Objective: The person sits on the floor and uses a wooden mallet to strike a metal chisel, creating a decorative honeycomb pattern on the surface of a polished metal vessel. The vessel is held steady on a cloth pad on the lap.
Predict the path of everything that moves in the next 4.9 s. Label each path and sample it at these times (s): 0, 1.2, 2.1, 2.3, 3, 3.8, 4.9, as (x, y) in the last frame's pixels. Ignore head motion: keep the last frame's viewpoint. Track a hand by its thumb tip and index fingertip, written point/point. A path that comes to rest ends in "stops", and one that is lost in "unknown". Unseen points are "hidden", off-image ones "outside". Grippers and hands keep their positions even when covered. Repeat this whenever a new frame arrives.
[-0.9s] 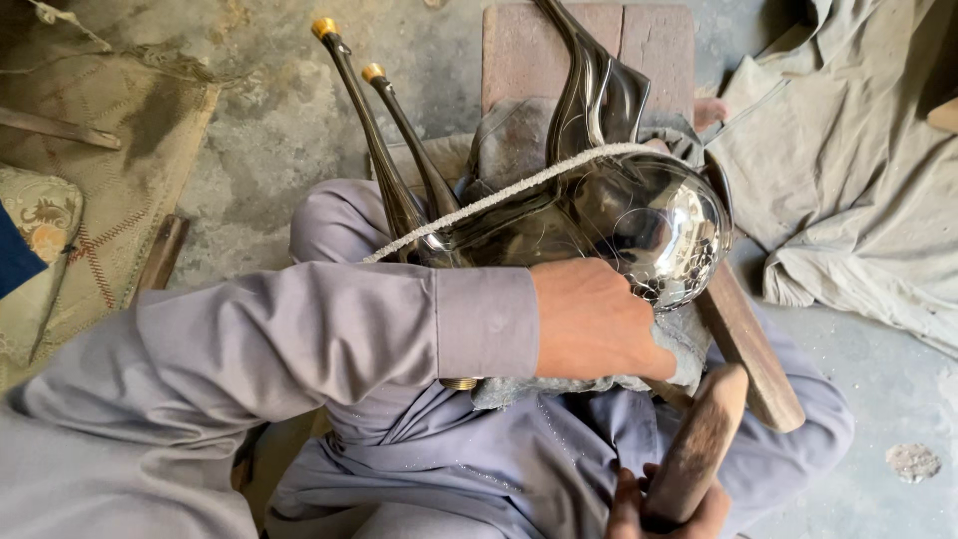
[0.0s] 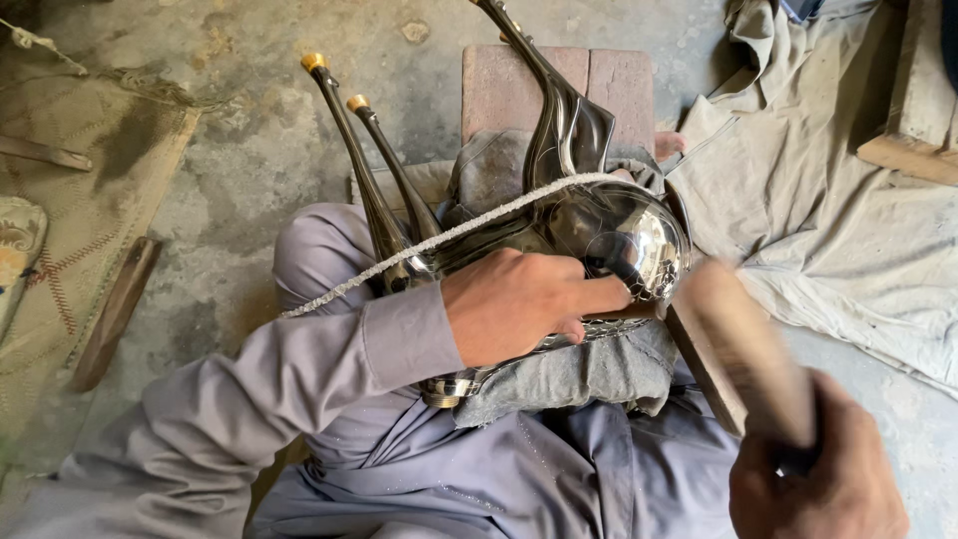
wooden mallet stick: (753, 374) (639, 345) (823, 403) (809, 471) (700, 536) (796, 447) (788, 344)
small metal chisel: (632, 310) hidden (624, 314) (645, 344) (513, 346) (503, 261) (570, 275)
left hand: (578, 319)/(623, 292) (533, 309)/(514, 295) (579, 330)/(604, 307) (587, 336)/(611, 330) (552, 394)/(559, 354) (528, 295)/(511, 255) (566, 308)/(570, 259)
right hand: (748, 418)/(808, 381) (706, 349)/(663, 256) (763, 447)/(822, 415) (705, 478)/(795, 467) (671, 512)/(694, 508) (707, 461)/(755, 446) (794, 364)/(804, 280)

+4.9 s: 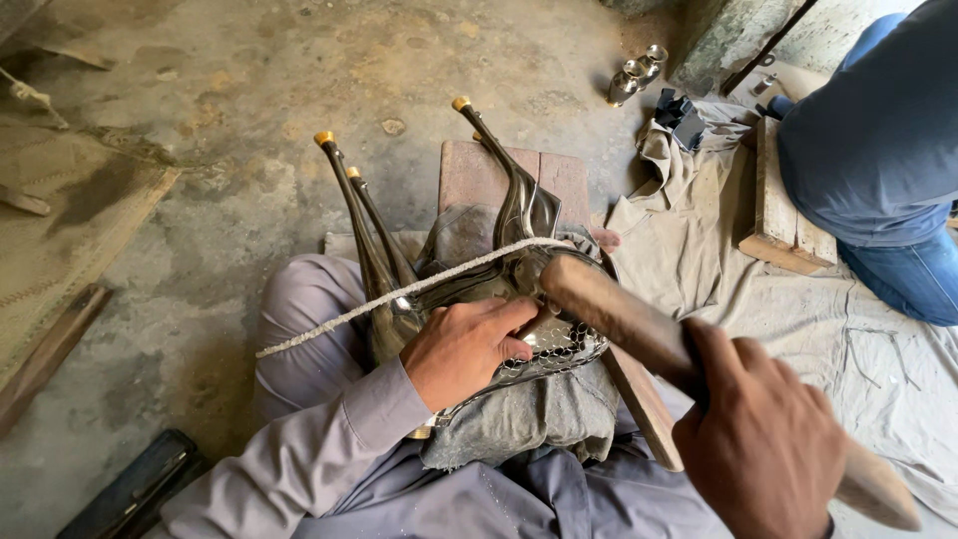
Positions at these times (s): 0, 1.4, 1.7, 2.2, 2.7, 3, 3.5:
wooden mallet stick: (704, 374) (695, 377) (674, 357) (622, 454) (674, 468) (687, 384) (688, 404)
small metal chisel: (536, 320) hidden (533, 336) (581, 395) (508, 309) (503, 331) hidden
left hand: (533, 349)/(537, 307) (504, 365)/(488, 344) (514, 355)/(525, 336) (546, 381)/(567, 380) (526, 341)/(525, 299) (512, 356)/(504, 321) (506, 360)/(491, 341)
right hand: (710, 391)/(708, 324) (658, 378)/(626, 314) (697, 402)/(707, 331) (604, 496)/(632, 455) (618, 489)/(660, 465) (674, 440)/(724, 395) (663, 390)/(640, 319)

